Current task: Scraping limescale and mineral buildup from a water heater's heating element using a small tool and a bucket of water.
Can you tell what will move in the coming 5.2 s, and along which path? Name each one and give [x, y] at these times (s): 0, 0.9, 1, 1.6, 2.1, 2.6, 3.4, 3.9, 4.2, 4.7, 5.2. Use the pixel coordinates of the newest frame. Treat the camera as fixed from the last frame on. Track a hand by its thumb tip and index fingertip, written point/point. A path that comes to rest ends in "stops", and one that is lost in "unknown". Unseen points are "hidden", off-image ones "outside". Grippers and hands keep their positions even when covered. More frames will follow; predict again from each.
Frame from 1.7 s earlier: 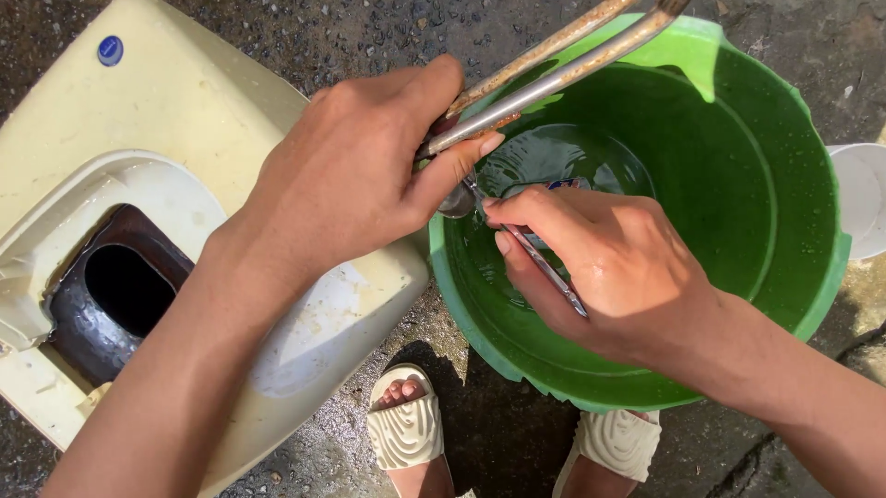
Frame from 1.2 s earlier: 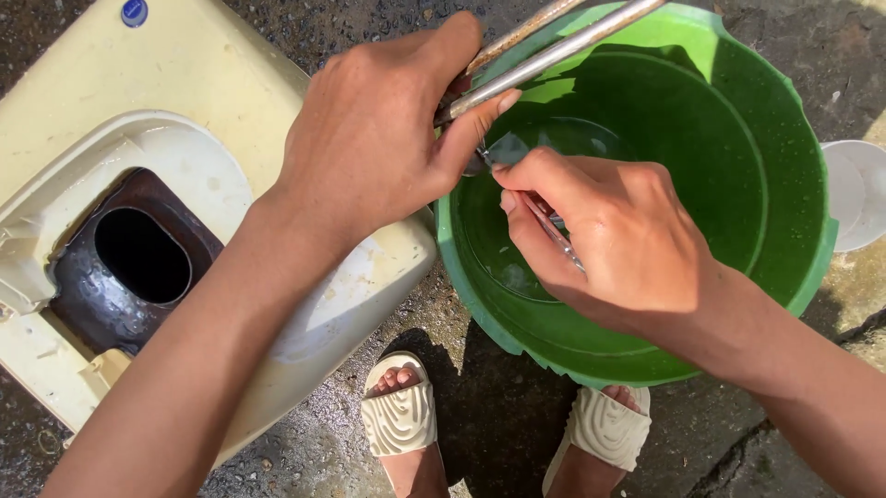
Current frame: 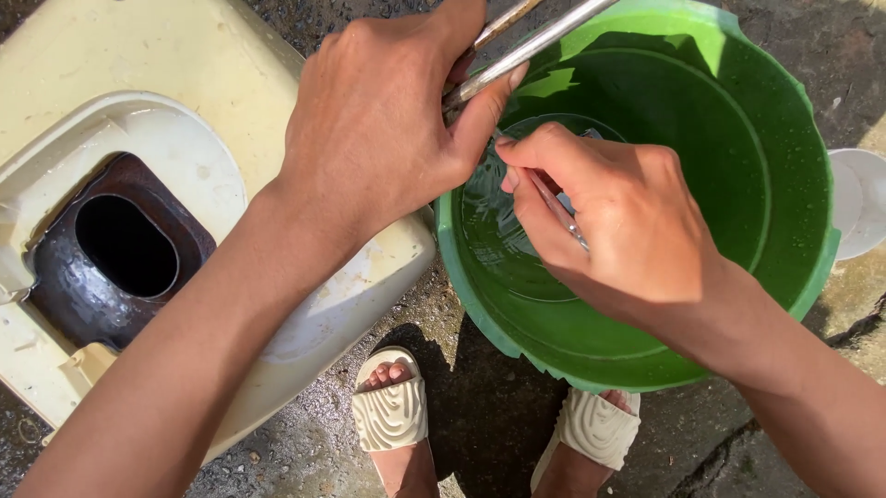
looped metal heating element: [523, 50] [531, 38] [530, 42] [528, 33] [523, 24] [519, 24] [511, 24] [495, 17] [477, 11] [481, 10] [475, 6]
thin metal scraping tool: [543, 192] [536, 203] [535, 197] [536, 198] [538, 198] [539, 194] [539, 177] stops
left hand: [496, 75]/[474, 50] [496, 67]/[458, 57] [496, 67]/[461, 59] [495, 65]/[456, 65] [491, 59]/[451, 63] [490, 57]/[449, 63] [492, 58]/[445, 62] [494, 57]/[451, 61] [485, 46]/[458, 45] [486, 48]/[462, 47] [482, 48]/[469, 43]
right hand: [521, 186]/[507, 161] [523, 198]/[513, 182] [524, 187]/[512, 170] [519, 191]/[510, 174] [520, 198]/[507, 173] [523, 192]/[509, 175] [512, 173]/[502, 149] [513, 171]/[504, 155] [521, 184]/[507, 154] [528, 181]/[512, 152] [526, 184]/[510, 163]

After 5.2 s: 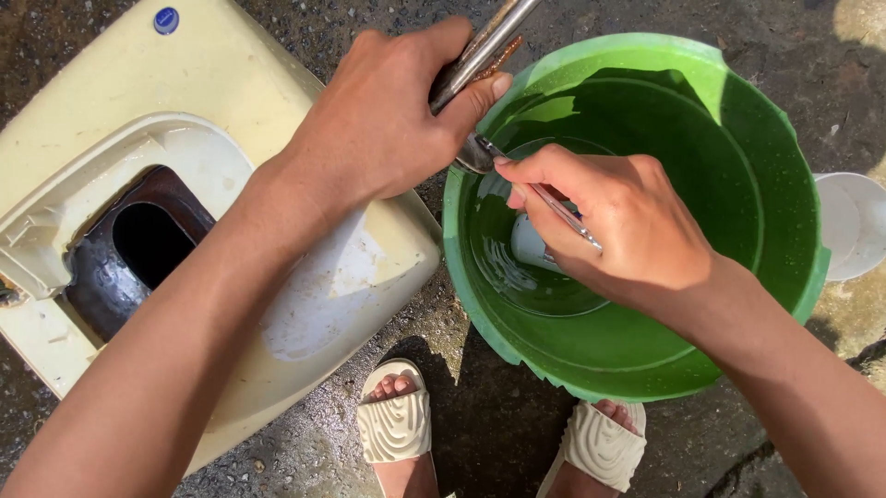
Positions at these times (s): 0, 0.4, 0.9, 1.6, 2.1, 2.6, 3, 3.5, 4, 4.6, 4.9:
thin metal scraping tool: [541, 192] [540, 184] [548, 185] [548, 183] [566, 168] [559, 189] stops
right hand: [523, 201]/[510, 182] [515, 188]/[505, 169] [525, 190]/[507, 166] [516, 183]/[502, 165] [530, 139]/[516, 121] [521, 161]/[509, 161] [526, 169]/[513, 168] [527, 168]/[516, 169] [527, 168]/[513, 164] [522, 170]/[516, 170] [524, 168]/[513, 163]

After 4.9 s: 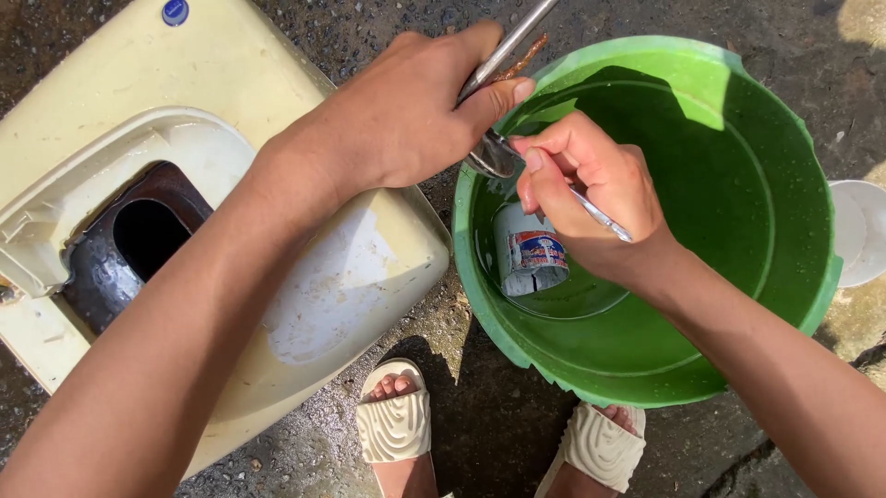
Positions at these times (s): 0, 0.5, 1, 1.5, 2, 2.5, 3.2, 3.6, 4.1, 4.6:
looped metal heating element: [501, 50] [499, 48] [504, 49] [502, 49] [512, 50] [513, 48] [519, 46] [502, 49] [505, 51] [510, 56]
thin metal scraping tool: [565, 188] [563, 186] [572, 193] [572, 191] [599, 176] [570, 194] [567, 193] stops
right hand: [532, 165]/[522, 160] [532, 168]/[522, 168] [541, 175]/[530, 170] [541, 164]/[531, 164] [562, 154]/[544, 150] [539, 167]/[530, 170] [534, 168]/[527, 167] [534, 166]/[529, 170] [529, 158]/[525, 159] [524, 154]/[518, 158]

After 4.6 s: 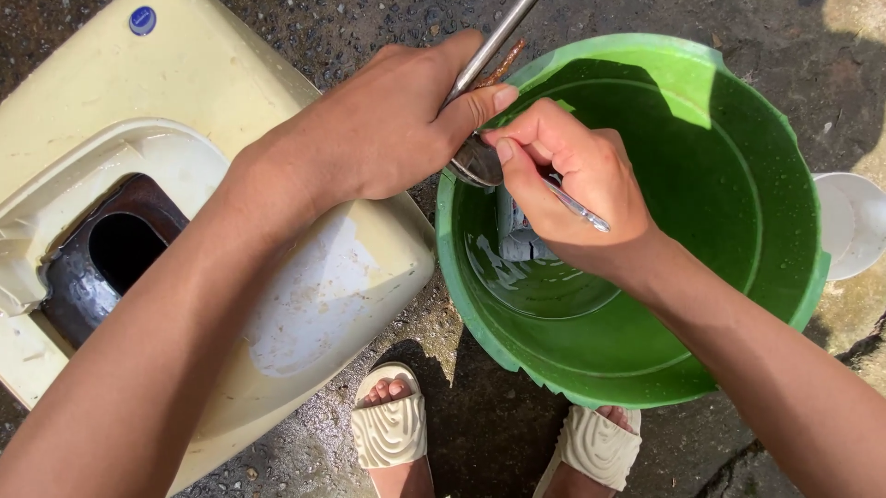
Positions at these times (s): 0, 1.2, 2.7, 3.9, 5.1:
looped metal heating element: [485, 53] [487, 45] [504, 47] [456, 45] [533, 74]
thin metal scraping tool: [548, 185] [550, 190] [560, 189] [570, 180] [568, 174]
left hand: [493, 93]/[483, 85] [494, 89]/[482, 79] [506, 99]/[482, 87] [484, 108]/[460, 36] [530, 108]/[473, 127]
right hand: [504, 152]/[499, 156] [516, 162]/[510, 166] [522, 159]/[518, 171] [534, 159]/[518, 155] [520, 149]/[524, 176]

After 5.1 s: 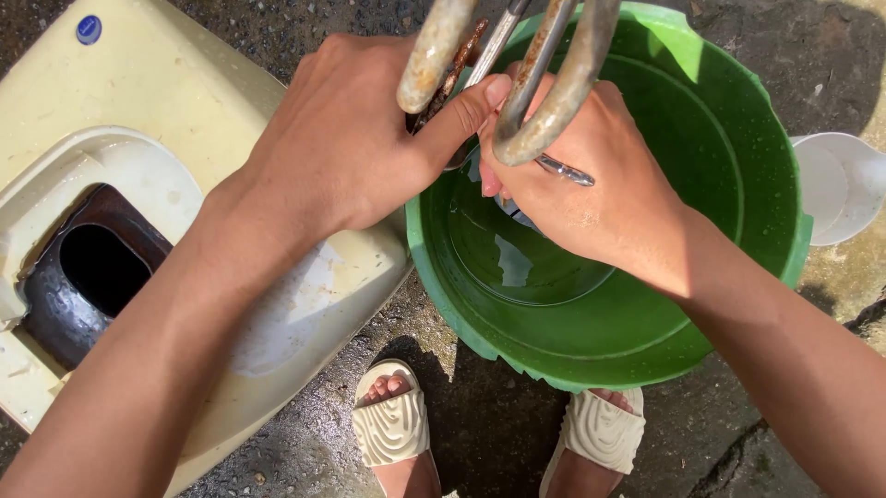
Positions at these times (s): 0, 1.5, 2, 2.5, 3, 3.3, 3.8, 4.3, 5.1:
looped metal heating element: [498, 55] [491, 39] [478, 41] [443, 29] [425, 26] [411, 30] [410, 29] [424, 37] [404, 13]
thin metal scraping tool: [543, 160] [527, 166] [524, 159] [529, 150] stops
left hand: [496, 92]/[441, 117] [455, 39]/[420, 124] [454, 44]/[432, 116] [446, 43]/[436, 110] [437, 45]/[431, 101] [423, 73]/[420, 107] [421, 84]/[440, 100] [436, 61]/[447, 41] [426, 34]/[422, 80]
right hand: [489, 137]/[496, 166] [479, 136]/[478, 146] [481, 143]/[475, 157] [480, 136]/[462, 135] [472, 129]/[469, 135] [467, 128]/[469, 141] [472, 123]/[473, 138] [466, 129]/[459, 138] [472, 128]/[469, 136]

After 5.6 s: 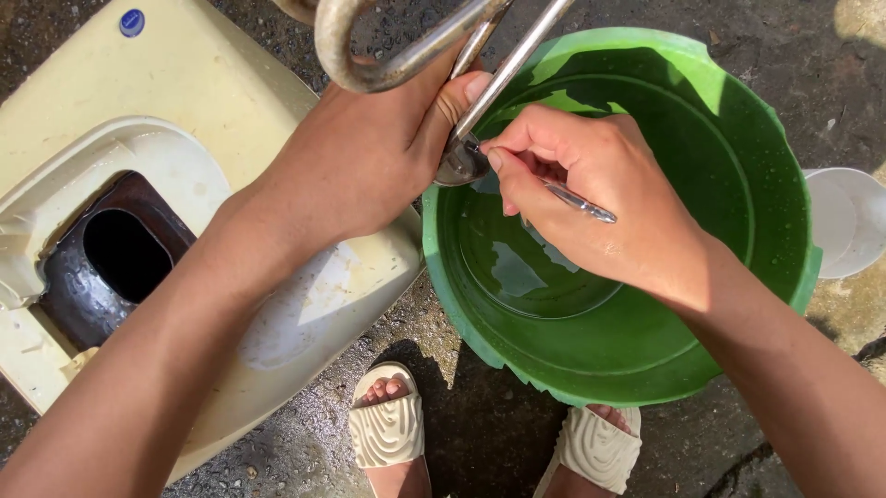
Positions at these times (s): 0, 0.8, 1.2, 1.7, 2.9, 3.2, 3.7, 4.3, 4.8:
looped metal heating element: [464, 48] [456, 50] [467, 47] [460, 44] [460, 26] [462, 27] [457, 25] [462, 66] [425, 58]
thin metal scraping tool: [548, 185] [544, 186] [565, 175] [565, 174] [546, 159] [546, 157] [537, 156] [564, 176] [552, 169]
left hand: [467, 91]/[484, 35] [470, 90]/[481, 31] [464, 78]/[466, 75] [459, 72]/[461, 86] [454, 80]/[466, 95] [459, 81]/[463, 104] [454, 80]/[451, 103] [462, 133]/[496, 86] [464, 61]/[470, 68]
right hand: [499, 167]/[496, 179] [501, 174]/[494, 167] [511, 164]/[503, 170] [516, 167]/[503, 163] [494, 156]/[481, 154] [493, 151]/[482, 152] [486, 149]/[480, 153] [521, 162]/[517, 179] [501, 155]/[504, 170]

